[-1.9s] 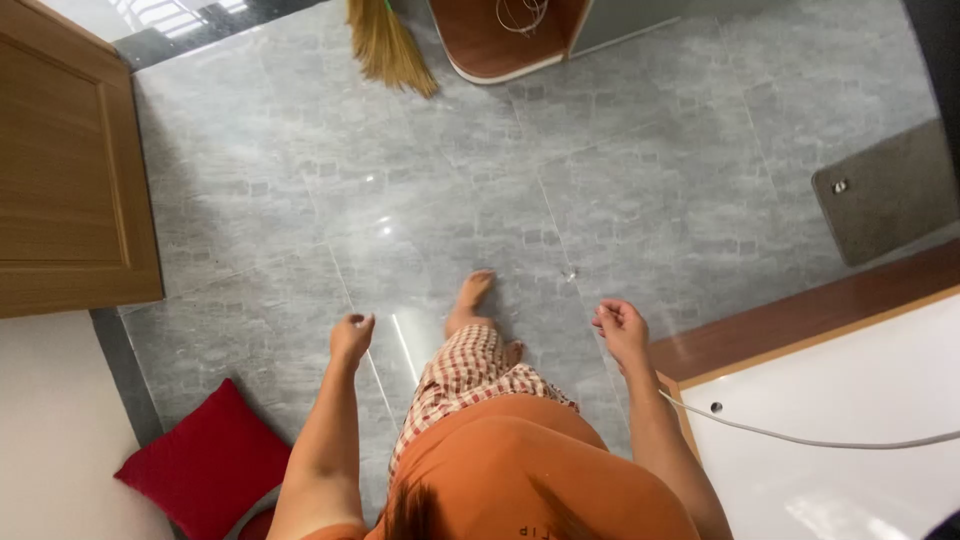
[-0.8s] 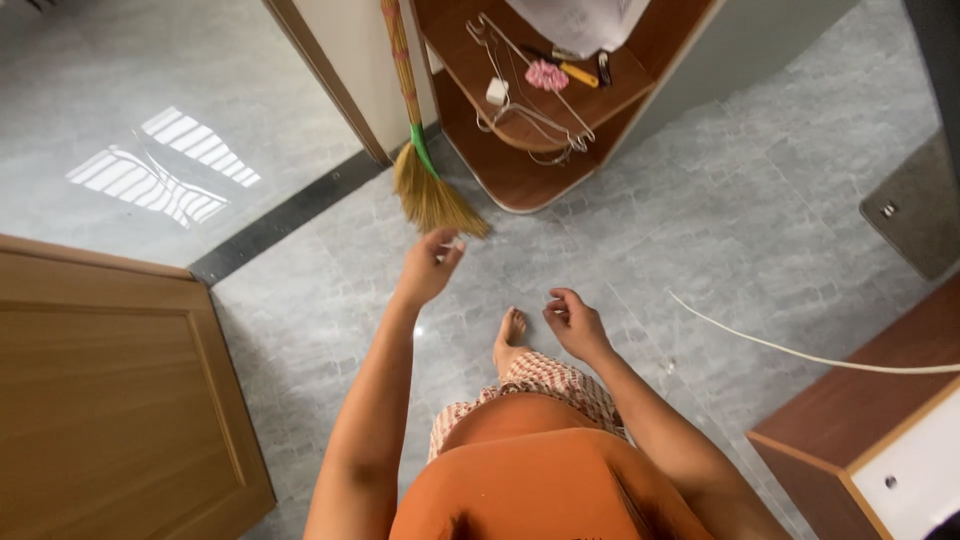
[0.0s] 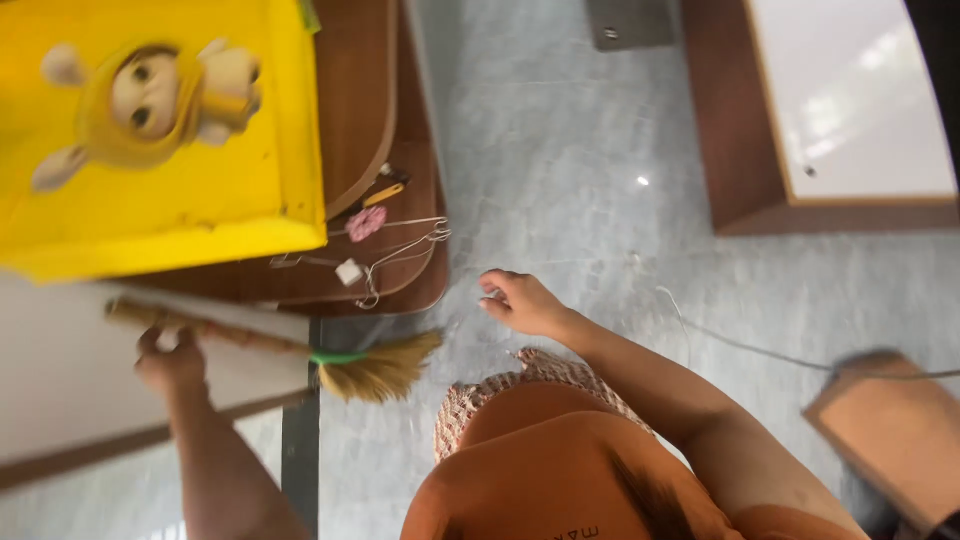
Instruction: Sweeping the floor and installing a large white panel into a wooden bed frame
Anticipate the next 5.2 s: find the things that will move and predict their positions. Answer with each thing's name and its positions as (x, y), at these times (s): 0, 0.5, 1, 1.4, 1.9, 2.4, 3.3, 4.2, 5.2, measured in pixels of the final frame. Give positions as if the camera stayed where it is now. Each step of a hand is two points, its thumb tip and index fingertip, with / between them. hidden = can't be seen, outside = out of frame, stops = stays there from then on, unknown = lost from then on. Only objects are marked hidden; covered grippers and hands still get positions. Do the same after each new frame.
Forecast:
straw broom with green band: (307, 355) (307, 352) (303, 353) (371, 371) (572, 256) (811, 128) (915, 189) (822, 189) (800, 158)
left hand: (184, 326)/(159, 330) (151, 307)/(108, 311) (359, 501)/(371, 485) (416, 385)/(408, 378) (759, 242)/(732, 237) outside outside outside outside
right hand: (482, 304)/(482, 286) (528, 335)/(533, 322) (528, 370)/(534, 358) (564, 373)/(563, 357) (823, 333)/(787, 335) outside outside outside outside

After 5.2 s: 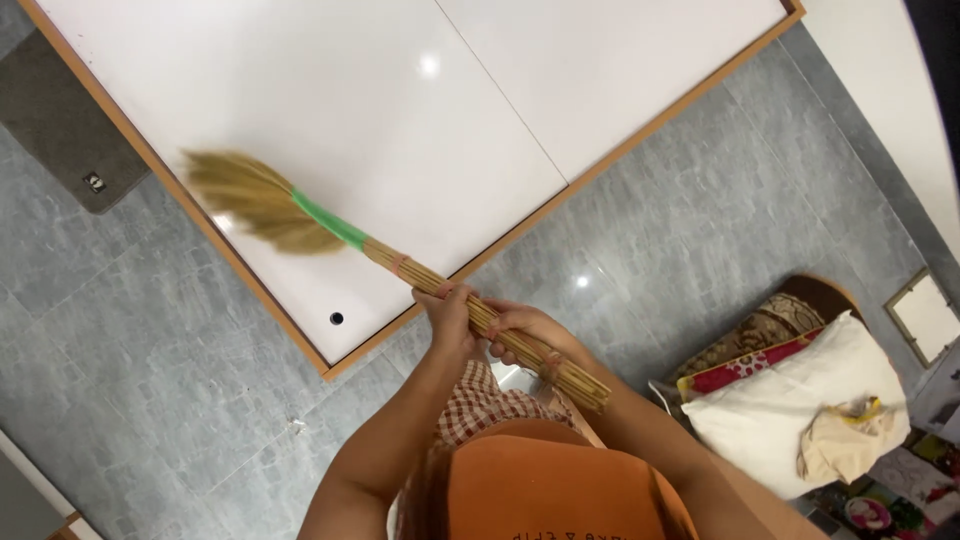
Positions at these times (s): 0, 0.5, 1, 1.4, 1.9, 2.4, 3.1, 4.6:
straw broom with green band: (366, 245) (539, 68) (480, 182) (804, 72) (806, 81) outside (863, 16) (436, 14)
left hand: (476, 287)/(412, 287) (559, 183)/(521, 159) (552, 216)/(543, 220) (762, 182)/(724, 177) (896, 162)/(816, 151) (777, 184)/(754, 181) (705, 204)/(689, 207) (406, 351)/(412, 348)
right hand: (491, 325)/(478, 299) (527, 225)/(555, 197) (614, 243)/(586, 227) (814, 203)/(831, 180) (862, 219)/(837, 196) (859, 145)/(871, 124) (827, 144)/(836, 138) (452, 164)/(455, 165)

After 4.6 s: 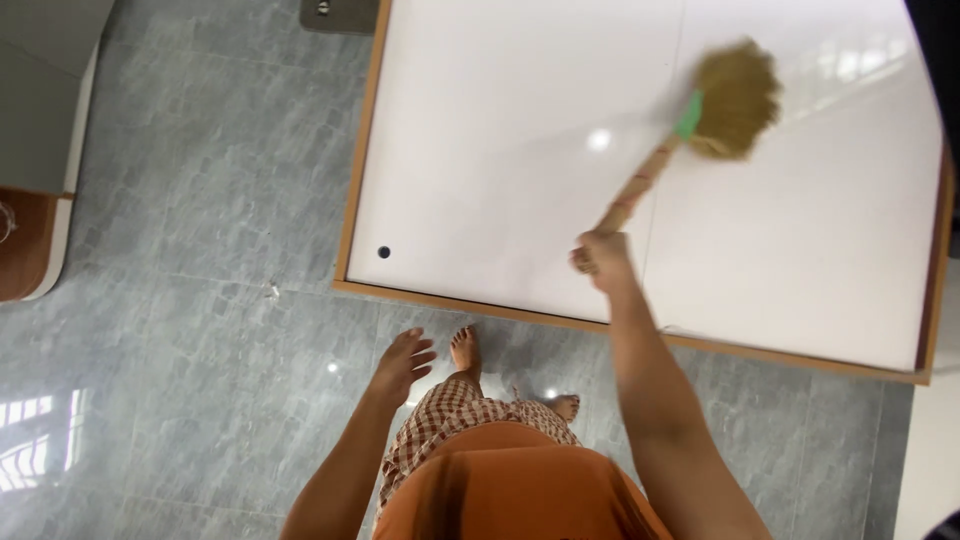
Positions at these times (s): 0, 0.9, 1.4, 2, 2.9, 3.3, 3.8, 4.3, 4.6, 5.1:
straw broom with green band: (675, 138) (419, 122) (400, 278) (452, 387) (632, 270) (834, 203) outside (455, 69) (392, 186) (485, 186)
left hand: (414, 331)/(419, 332) (423, 274)/(422, 280) (495, 315)/(481, 305) (544, 410)/(513, 407) (616, 349)/(583, 338) (578, 359)/(567, 354) (403, 345)/(406, 348) (455, 256)/(462, 266) (508, 228)/(507, 237) (534, 242)/(531, 251)
right hand: (579, 240)/(580, 242) (465, 308)/(475, 281) (643, 482)/(604, 436) outside/(652, 516) (721, 514)/(713, 460) (737, 259)/(735, 264) (565, 104)/(569, 100) (530, 236)/(534, 215) (637, 319)/(590, 297) (616, 343)/(597, 321)

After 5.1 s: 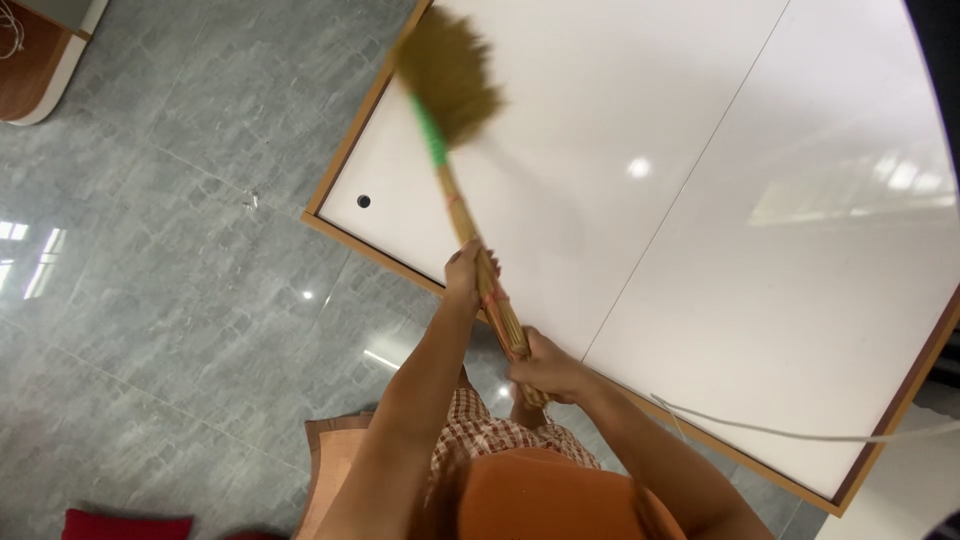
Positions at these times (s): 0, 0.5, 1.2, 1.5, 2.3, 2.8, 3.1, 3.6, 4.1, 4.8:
straw broom with green band: (442, 166) (495, 160) (530, 201) (826, 277) (654, 220) (930, 437) outside (836, 255) (793, 372) (531, 268)
left hand: (479, 241)/(476, 249) (576, 269)/(552, 264) (577, 273)/(563, 277) (730, 345)/(685, 310) (659, 325)/(625, 303) (741, 437)/(727, 430) (740, 432)/(727, 427) (759, 339)/(718, 328) (726, 430)/(699, 408) (554, 355)/(544, 362)
right hand: (509, 371)/(504, 343) (607, 429)/(601, 383) (615, 396)/(605, 378) (780, 445)/(767, 437) (688, 433)/(674, 407) outside (787, 517)/(797, 521) (765, 458)/(763, 420) (645, 496)/(672, 487) (535, 458)/(535, 427)

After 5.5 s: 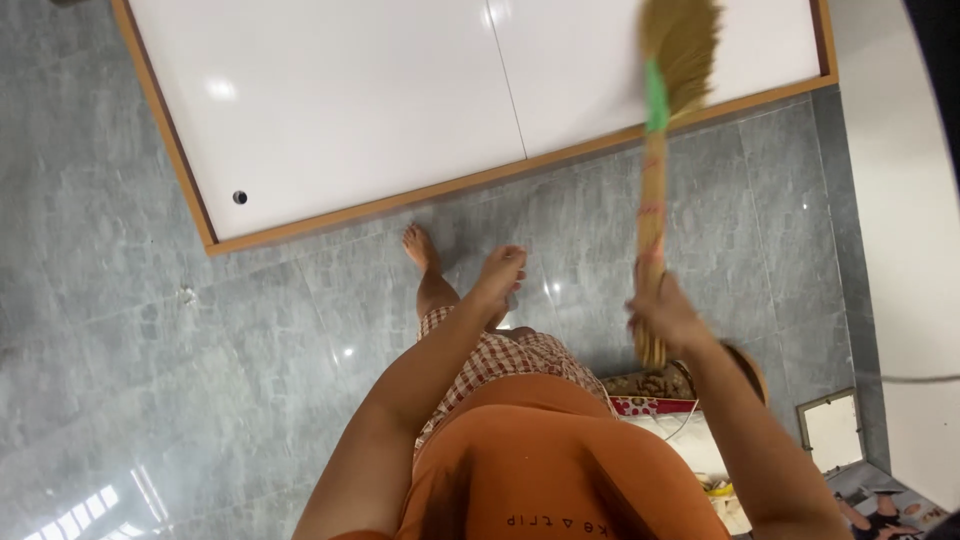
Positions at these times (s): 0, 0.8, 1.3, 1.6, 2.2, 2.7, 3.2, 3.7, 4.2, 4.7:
straw broom with green band: (657, 132) (567, 140) (384, 228) (73, 239) (170, 104) outside outside outside outside outside
left hand: (522, 252)/(519, 250) (515, 260)/(512, 253) (385, 307)/(380, 308) (231, 300)/(246, 280) (65, 367)/(87, 360) outside outside outside outside outside
right hand: (628, 298)/(646, 281) (608, 331)/(623, 304) (410, 421)/(425, 384) (298, 398)/(286, 357) (156, 246)/(186, 230) outside/(4, 113) outside outside outside outside

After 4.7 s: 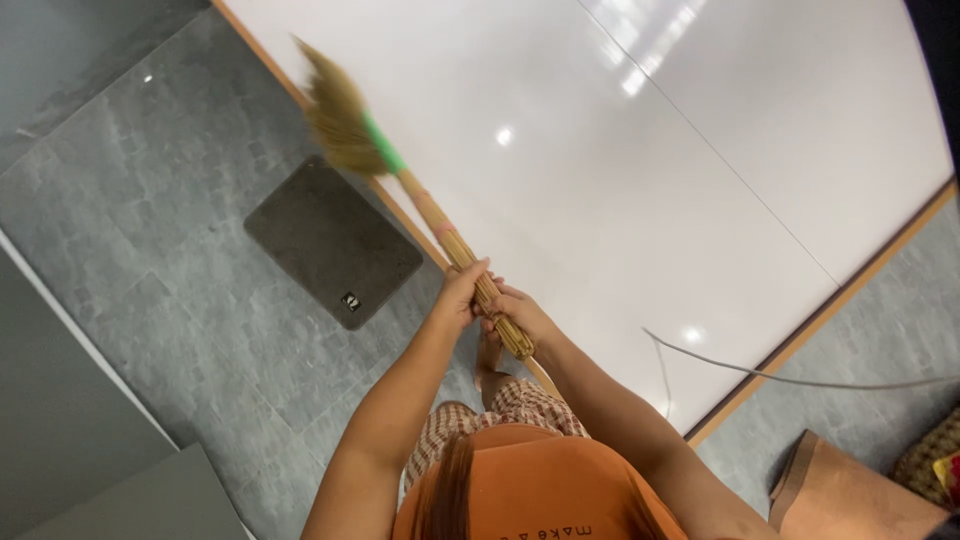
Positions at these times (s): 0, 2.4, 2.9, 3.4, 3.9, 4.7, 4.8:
straw broom with green band: (401, 172) (397, 57) outside outside outside outside outside
left hand: (490, 261)/(487, 273) (389, 172)/(383, 170) (460, 169)/(461, 164) (320, 120)/(316, 125) (258, 101)/(267, 103) outside outside/(262, 11)
right hand: (488, 309)/(481, 287) outside (390, 193)/(404, 194) (271, 140)/(287, 136) (326, 75)/(351, 73) (243, 30)/(252, 24) (269, 25)/(283, 14)

